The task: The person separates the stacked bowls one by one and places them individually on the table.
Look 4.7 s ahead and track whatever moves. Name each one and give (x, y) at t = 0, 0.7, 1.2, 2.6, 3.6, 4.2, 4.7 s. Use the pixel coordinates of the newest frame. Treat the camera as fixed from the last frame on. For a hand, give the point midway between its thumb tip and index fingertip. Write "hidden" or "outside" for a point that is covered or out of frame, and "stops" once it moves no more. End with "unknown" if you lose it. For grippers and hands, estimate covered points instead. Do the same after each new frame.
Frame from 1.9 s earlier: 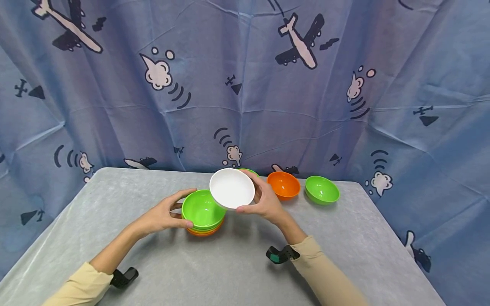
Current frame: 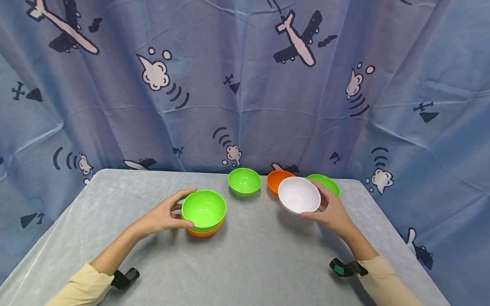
white bowl: (299, 196) (350, 192) (362, 191) (361, 195) stops
right hand: (312, 196) (362, 191) (374, 189) (372, 193) (381, 181) (359, 178) (334, 174)

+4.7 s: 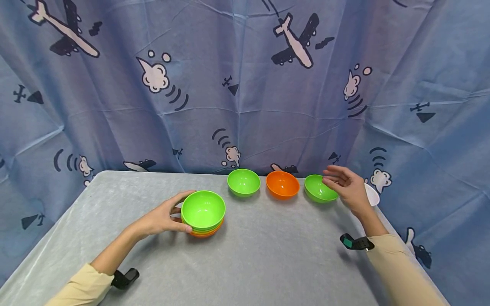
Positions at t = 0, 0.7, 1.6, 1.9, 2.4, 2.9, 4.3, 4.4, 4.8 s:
green bowl: (203, 210) (203, 210) (203, 210) (203, 210) (203, 210) (203, 209) (205, 203) (206, 201) (214, 195)
right hand: (332, 174) (297, 176) (261, 182) (250, 187) (231, 199) (218, 206) (221, 201) (221, 199) (227, 193)

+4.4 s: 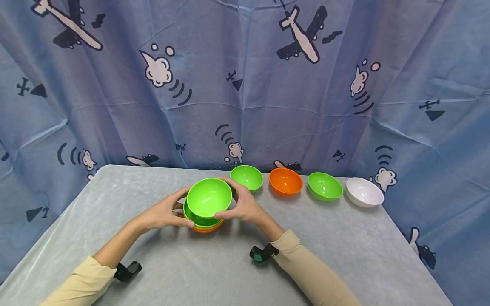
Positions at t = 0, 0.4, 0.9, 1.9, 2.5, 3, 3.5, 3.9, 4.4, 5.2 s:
green bowl: (209, 198) (216, 192) (229, 191) (275, 191) (309, 199) (336, 208) (366, 219) (377, 223) (381, 226) (382, 227)
right hand: (224, 196) (230, 190) (243, 189) (288, 190) (322, 199) (349, 208) (379, 218) (389, 222) (394, 226) (400, 206)

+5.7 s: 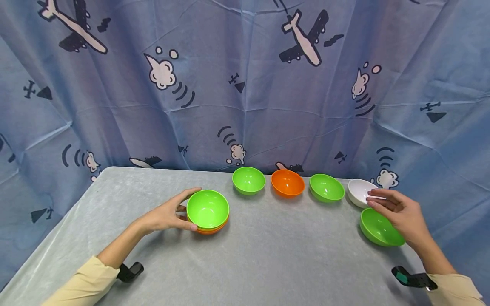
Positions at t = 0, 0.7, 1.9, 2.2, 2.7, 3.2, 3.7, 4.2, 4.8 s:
right hand: (378, 197) (327, 187) (268, 190) (260, 193) (245, 199) (230, 205) (223, 207) (221, 208) (223, 203)

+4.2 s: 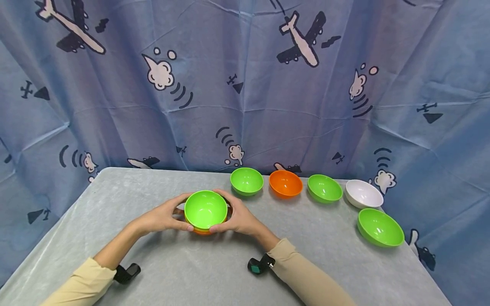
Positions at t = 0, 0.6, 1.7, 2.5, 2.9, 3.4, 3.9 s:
green bowl: (206, 210) (208, 206) (226, 193) (259, 198) (271, 201) (285, 203) (301, 208)
right hand: (219, 208) (221, 204) (239, 192) (271, 196) (283, 200) (297, 202) (313, 208)

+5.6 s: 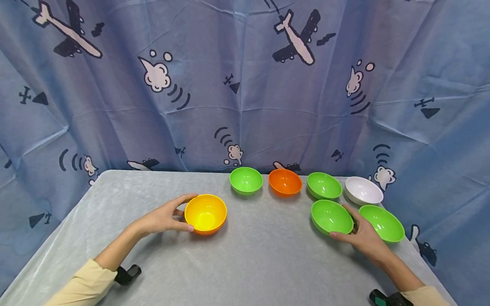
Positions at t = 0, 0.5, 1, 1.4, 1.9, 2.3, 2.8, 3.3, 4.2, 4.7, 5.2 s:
right hand: (344, 217) (343, 212) (345, 199) (334, 192) (307, 186) (284, 186) (269, 188) (248, 199) (223, 211) (219, 211) (219, 210)

